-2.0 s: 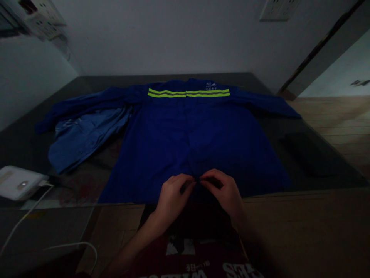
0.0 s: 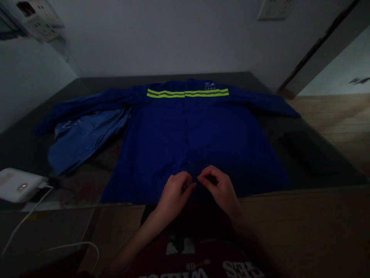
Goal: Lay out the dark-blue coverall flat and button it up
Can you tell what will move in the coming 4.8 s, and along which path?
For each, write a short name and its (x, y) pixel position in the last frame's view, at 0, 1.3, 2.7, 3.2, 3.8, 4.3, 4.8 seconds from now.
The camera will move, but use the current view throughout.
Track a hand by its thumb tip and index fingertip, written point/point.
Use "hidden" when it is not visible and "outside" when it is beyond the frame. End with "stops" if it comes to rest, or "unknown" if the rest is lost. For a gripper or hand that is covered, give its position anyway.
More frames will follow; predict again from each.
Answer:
left hand: (192, 183)/(191, 187) (125, 192)/(127, 182) (84, 184)/(91, 175) (108, 203)/(119, 194) (92, 188)/(106, 183) (130, 203)/(139, 194) (184, 204)/(189, 202)
right hand: (199, 177)/(200, 180) (266, 180)/(264, 174) (304, 171)/(301, 164) (290, 188)/(278, 180) (304, 178)/(284, 172) (263, 202)/(255, 186) (209, 200)/(203, 198)

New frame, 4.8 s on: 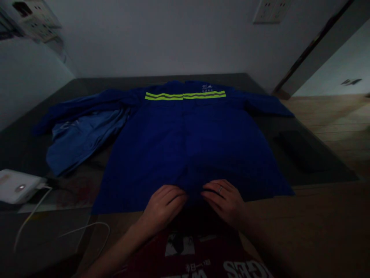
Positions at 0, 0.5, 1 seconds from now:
left hand: (183, 202)/(188, 200) (186, 209)/(188, 204) (180, 205)/(188, 199)
right hand: (207, 197)/(201, 195) (205, 206)/(199, 202) (202, 200)/(192, 192)

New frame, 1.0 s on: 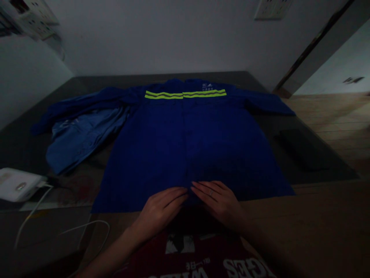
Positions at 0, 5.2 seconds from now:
right hand: (202, 199)/(192, 191) (178, 87)/(180, 85)

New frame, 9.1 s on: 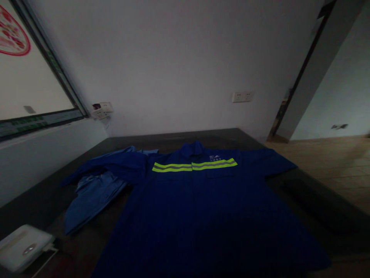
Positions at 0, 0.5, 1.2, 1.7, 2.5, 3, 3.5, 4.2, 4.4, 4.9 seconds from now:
dark-blue coverall with reflective stripe: hidden (192, 209) (192, 193) (194, 187) (193, 193) (193, 190) stops

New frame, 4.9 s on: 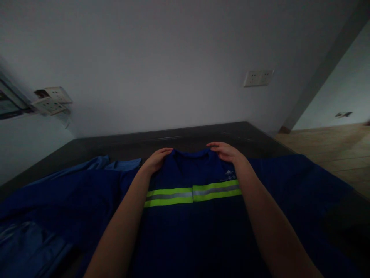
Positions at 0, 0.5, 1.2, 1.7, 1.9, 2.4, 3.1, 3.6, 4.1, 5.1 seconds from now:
right hand: (210, 150)/(206, 146) (211, 149)/(208, 147) (209, 151)/(205, 150) (209, 149)/(209, 149) (208, 149)/(208, 149) (208, 153)/(208, 150) (207, 155)/(207, 152) (202, 152)/(202, 150) (206, 147)/(206, 148) (210, 147)/(209, 146)

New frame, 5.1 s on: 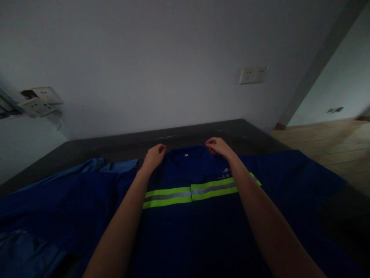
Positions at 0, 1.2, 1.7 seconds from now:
left hand: (165, 150)/(167, 149) (163, 160)/(164, 162) (155, 161)/(155, 165)
right hand: (207, 146)/(206, 145) (171, 151)/(174, 158) (168, 154)/(172, 159)

